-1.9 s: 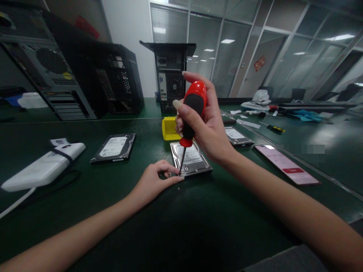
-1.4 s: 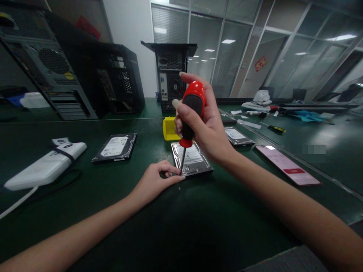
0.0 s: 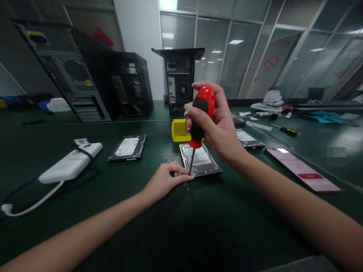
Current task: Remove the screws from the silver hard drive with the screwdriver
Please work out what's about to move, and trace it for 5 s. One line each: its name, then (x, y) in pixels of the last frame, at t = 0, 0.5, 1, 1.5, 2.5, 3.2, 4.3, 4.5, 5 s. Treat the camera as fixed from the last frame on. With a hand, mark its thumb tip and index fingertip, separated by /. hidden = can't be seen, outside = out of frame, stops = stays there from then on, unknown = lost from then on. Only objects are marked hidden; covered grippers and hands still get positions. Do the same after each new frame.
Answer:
red and black screwdriver: (199, 128) (198, 128) (197, 129) (192, 130) (191, 128) (198, 128) (192, 129) stops
right hand: (189, 112)/(195, 88) (190, 112)/(194, 86) (188, 109)/(191, 87) (183, 112)/(184, 92) (177, 101)/(174, 86) (197, 89)/(189, 93) (194, 94)/(182, 90) (190, 102)/(186, 92) (205, 86)/(184, 92)

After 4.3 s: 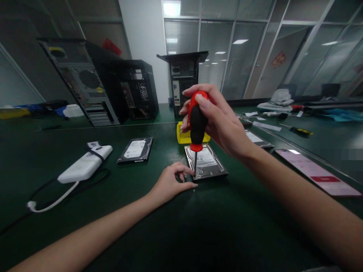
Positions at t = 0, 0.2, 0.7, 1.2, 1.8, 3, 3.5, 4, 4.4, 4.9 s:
right hand: (199, 99)/(187, 95) (195, 106)/(191, 97) (208, 91)/(189, 97) (198, 104)/(194, 102) (208, 93)/(188, 100) (206, 95)/(189, 100) (195, 106)/(191, 91) (200, 96)/(189, 96) (194, 105)/(193, 97) (205, 89)/(185, 95)

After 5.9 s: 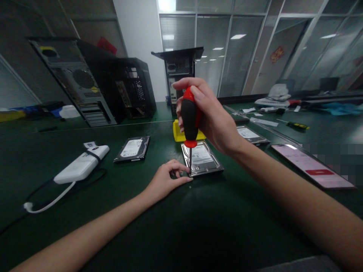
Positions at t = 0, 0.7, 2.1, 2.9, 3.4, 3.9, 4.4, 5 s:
right hand: (194, 88)/(176, 89) (183, 100)/(180, 94) (194, 90)/(191, 95) (197, 87)/(178, 93) (184, 102)/(186, 97) (185, 94)/(176, 94) (180, 114)/(179, 97) (192, 90)/(178, 98)

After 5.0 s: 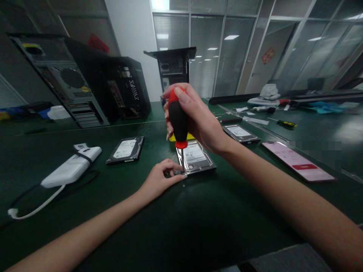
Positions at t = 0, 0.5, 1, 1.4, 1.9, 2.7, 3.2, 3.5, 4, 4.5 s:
red and black screwdriver: (180, 128) (183, 128) (178, 128) (178, 129) (181, 127) (181, 129) (183, 126) (184, 123) (186, 122) (190, 119)
left hand: (186, 176)/(184, 174) (186, 176)/(184, 173) (186, 176)/(184, 174) (186, 177)/(184, 174) (186, 176)/(184, 173) (187, 173)/(185, 176) (187, 172)/(186, 175) (187, 170)/(183, 176) (186, 167)/(183, 172) (184, 175)/(183, 171)
right hand: (177, 90)/(166, 98) (180, 91)/(168, 84) (175, 91)/(164, 95) (168, 98)/(163, 96) (176, 92)/(166, 92) (167, 109)/(161, 94) (175, 101)/(166, 89) (178, 96)/(170, 86) (178, 95)/(175, 87) (185, 90)/(178, 83)

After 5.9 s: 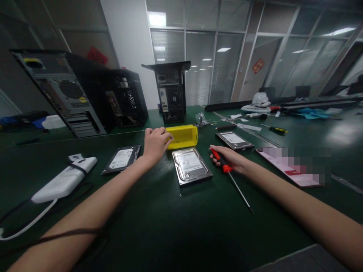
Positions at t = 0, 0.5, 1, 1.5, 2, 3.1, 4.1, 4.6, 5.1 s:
red and black screwdriver: (227, 169) (227, 171) (228, 171) (228, 172) (228, 172) (228, 171) (228, 171) (228, 134) (179, 134)
left hand: (172, 140)/(172, 139) (179, 139)/(181, 141) (176, 145)/(176, 142) (176, 146)/(175, 142) (177, 144)/(175, 140) (178, 180)/(180, 180) (179, 186)/(181, 184) (181, 186)/(178, 182) (183, 187)/(180, 183)
right hand: (210, 147)/(210, 150) (206, 150)/(207, 153) (206, 152)/(206, 154) (206, 153)/(207, 154) (206, 152)/(207, 154) (205, 154)/(204, 155) (205, 154)/(204, 156) (223, 98)/(226, 106) (159, 104)/(169, 111)

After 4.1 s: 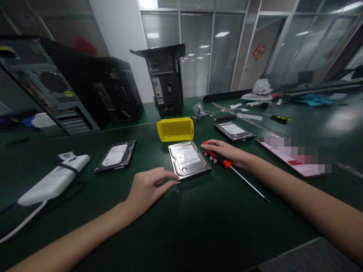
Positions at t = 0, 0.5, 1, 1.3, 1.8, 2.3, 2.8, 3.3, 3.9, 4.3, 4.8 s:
red and black screwdriver: (228, 164) (228, 122) (166, 124) (174, 127) (168, 132) (164, 133) (166, 132) (163, 132) (165, 133) stops
right hand: (203, 146)/(202, 149) (221, 79)/(224, 88) (134, 83)/(152, 94) (149, 85)/(164, 97) (139, 93)/(154, 104) (138, 94)/(144, 104) (136, 97)/(152, 98) (149, 84)/(140, 99) (153, 76)/(130, 91) (142, 89)/(149, 99) (160, 79)/(138, 94)

